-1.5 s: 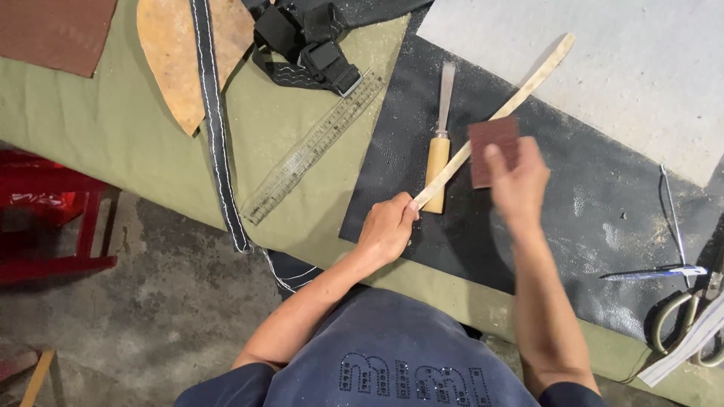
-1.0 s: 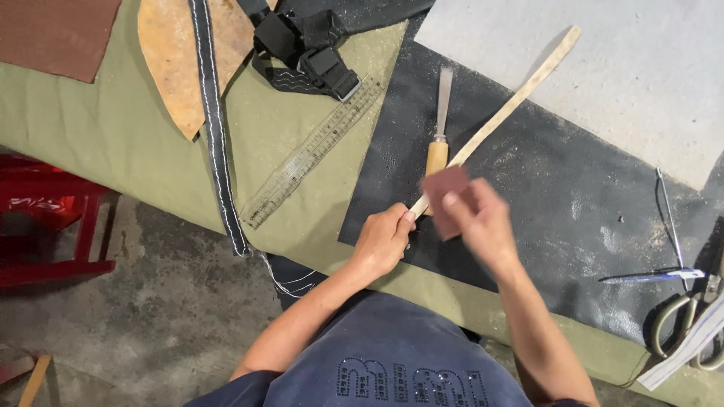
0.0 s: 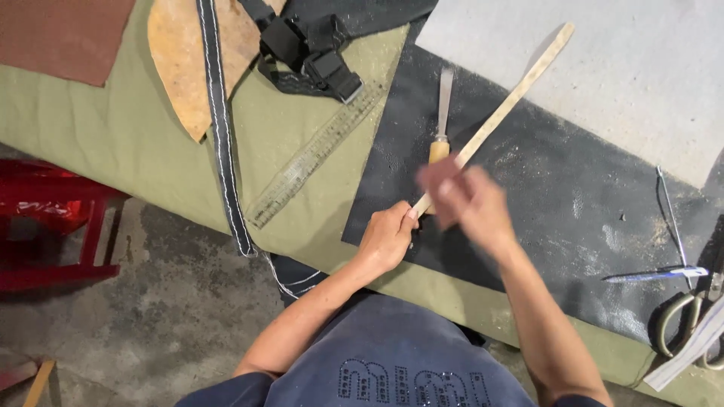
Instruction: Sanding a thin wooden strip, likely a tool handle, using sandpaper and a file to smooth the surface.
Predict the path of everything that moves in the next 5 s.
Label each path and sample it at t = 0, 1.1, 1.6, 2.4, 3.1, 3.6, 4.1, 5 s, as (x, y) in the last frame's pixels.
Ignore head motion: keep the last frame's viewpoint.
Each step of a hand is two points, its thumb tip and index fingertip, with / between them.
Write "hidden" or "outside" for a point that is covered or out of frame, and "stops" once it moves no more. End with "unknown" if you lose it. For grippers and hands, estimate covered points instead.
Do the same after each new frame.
long thin pale strip: (494, 120) (494, 121) (503, 111) (500, 106) (499, 107) (500, 101) (499, 102) (503, 95)
reddish-brown sanding block: (445, 190) (473, 173) (441, 207) (435, 201) (483, 164) (442, 200) (443, 188) (495, 161)
right hand: (439, 191)/(448, 192) (471, 169)/(477, 170) (442, 197)/(453, 201) (436, 196)/(449, 198) (478, 159)/(487, 163) (442, 191)/(452, 193) (448, 177)/(461, 181) (494, 156)/(504, 163)

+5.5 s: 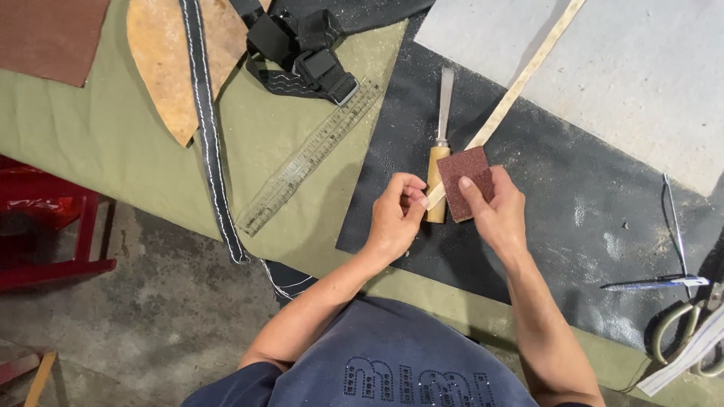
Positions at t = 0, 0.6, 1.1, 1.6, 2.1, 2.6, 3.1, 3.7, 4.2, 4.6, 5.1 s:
long thin pale strip: (509, 98) (501, 103) (502, 105) (498, 111) (495, 109) (496, 106) (491, 106) (513, 106) (508, 105) stops
reddish-brown sanding block: (466, 183) (466, 193) (466, 195) (467, 209) (473, 192) (461, 213) (473, 179) (516, 172) (489, 181) (481, 187) (480, 185)
left hand: (422, 202)/(419, 189) (427, 206)/(416, 198) (427, 208)/(415, 203) (428, 210)/(416, 206) (427, 210)/(415, 209) (428, 210)/(414, 212) (427, 209)/(415, 213) (426, 209)/(414, 212) (417, 214)/(410, 215) (425, 220)/(422, 213) (419, 212)/(423, 202)
right hand: (466, 182)/(474, 186) (463, 188)/(473, 202) (461, 191)/(466, 204) (463, 200)/(467, 209) (467, 185)/(471, 192) (462, 200)/(467, 210) (470, 177)/(478, 190) (515, 172)/(523, 179) (484, 180)/(496, 190) (478, 181)/(485, 187) (478, 177)/(484, 185)

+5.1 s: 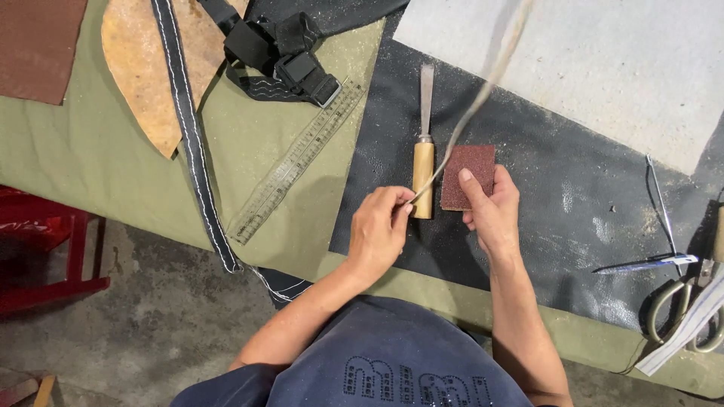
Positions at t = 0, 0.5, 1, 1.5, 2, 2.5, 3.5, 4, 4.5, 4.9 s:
long thin pale strip: (483, 95) (490, 98) (474, 92) (477, 100) (461, 96) (461, 94) (470, 79) (497, 48) (509, 60) (456, 98)
reddish-brown sanding block: (467, 177) (450, 204) (450, 185) (467, 172) (451, 191) (453, 176) (458, 171) (511, 195) (519, 198) (448, 209)
left hand: (409, 208)/(411, 198) (416, 198)/(409, 177) (414, 199)/(410, 184) (413, 204)/(410, 192) (414, 205)/(404, 189) (413, 205)/(406, 198) (410, 208)/(403, 202) (454, 152)/(451, 137) (445, 169)/(442, 140) (409, 207)/(401, 185)
right hand: (464, 169)/(471, 177) (452, 198)/(454, 203) (451, 181)/(456, 188) (470, 169)/(476, 178) (451, 183)/(458, 188) (452, 176)/(461, 185) (455, 171)/(470, 179) (513, 189)/(514, 198) (522, 193)/(521, 203) (450, 203)/(450, 215)

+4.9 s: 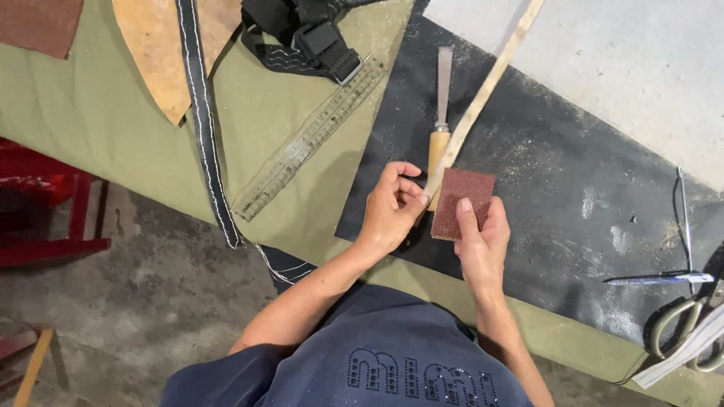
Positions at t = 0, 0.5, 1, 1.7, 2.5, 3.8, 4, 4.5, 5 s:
long thin pale strip: (488, 87) (479, 77) (478, 85) (474, 90) (490, 97) (461, 109) (469, 94) (470, 95) (465, 102)
reddish-brown sanding block: (463, 205) (456, 184) (457, 193) (465, 187) (465, 179) (488, 129) (468, 168) (473, 130) (469, 158)
left hand: (421, 199)/(415, 175) (419, 202)/(411, 187) (420, 201)/(410, 192) (426, 198)/(417, 187) (428, 202)/(417, 198) stops
right hand: (465, 199)/(463, 211) (462, 173)/(461, 184) (457, 182)/(469, 193) (468, 177)/(475, 187) (469, 172)/(480, 183) (483, 135)/(500, 139) (468, 162)/(487, 167) (474, 133)/(489, 137) (475, 151)/(492, 161)

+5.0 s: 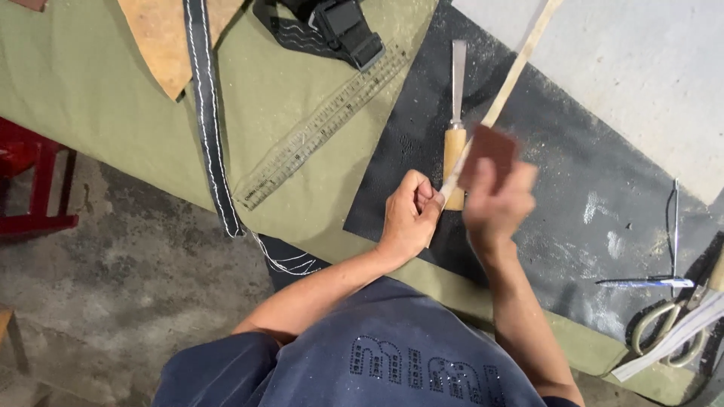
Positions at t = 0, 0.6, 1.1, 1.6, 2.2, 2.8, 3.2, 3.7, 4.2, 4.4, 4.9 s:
long thin pale strip: (498, 105) (491, 112) (488, 128) (480, 123) (482, 145) (477, 156) (480, 157) (475, 159) (484, 156) (477, 163) (473, 166)
reddish-brown sanding block: (488, 161) (512, 154) (464, 214) (475, 179) (463, 226) (497, 166) (524, 204) (498, 171) (446, 206) (502, 175) (499, 183)
left hand: (436, 197)/(427, 199) (431, 207)/(425, 205) (431, 212)/(427, 197) (429, 204)/(424, 197) (427, 200)/(428, 186) (430, 226)/(422, 207) (420, 220)/(416, 200) (415, 220)/(411, 203) (413, 220)/(412, 205) (415, 223)/(413, 207) (412, 225)/(416, 201)
right hand: (495, 154)/(511, 165) (520, 148)/(523, 155) (468, 205)/(473, 212) (475, 174)/(486, 182) (471, 216)/(468, 219) (500, 164)/(506, 172) (529, 207)/(518, 213) (491, 166)/(498, 174) (457, 193)/(470, 199) (495, 175)/(507, 185) (505, 173)/(506, 182)

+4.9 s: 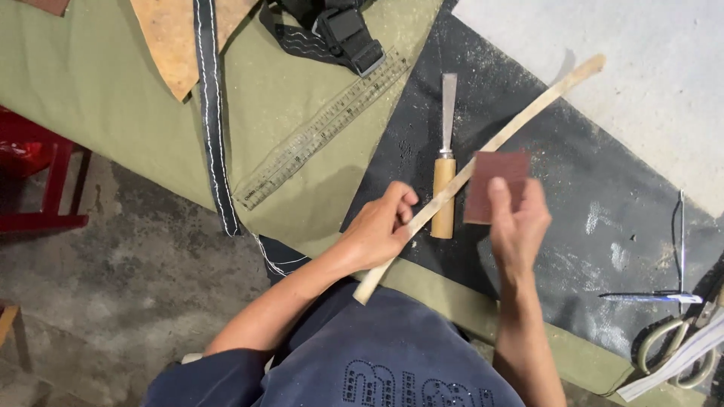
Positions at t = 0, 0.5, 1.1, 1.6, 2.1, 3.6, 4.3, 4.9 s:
long thin pale strip: (469, 170) (470, 177) (472, 171) (463, 169) (474, 159) (468, 170) (463, 185) (437, 205)
reddish-brown sanding block: (497, 188) (501, 178) (460, 209) (499, 162) (472, 199) (462, 197) (457, 204) (500, 193)
left hand: (408, 228)/(413, 203) (430, 213)/(423, 196) (424, 211)/(420, 195) (423, 213)/(419, 198) (423, 213)/(418, 201) (426, 212)/(421, 200) (419, 214)/(415, 192) (400, 229)/(402, 209)
right hand: (502, 177)/(504, 186) (502, 171)/(507, 184) (465, 194)/(473, 210) (495, 160)/(507, 176) (479, 189)/(492, 202) (463, 187)/(478, 193) (463, 193)/(475, 200) (501, 184)/(507, 198)

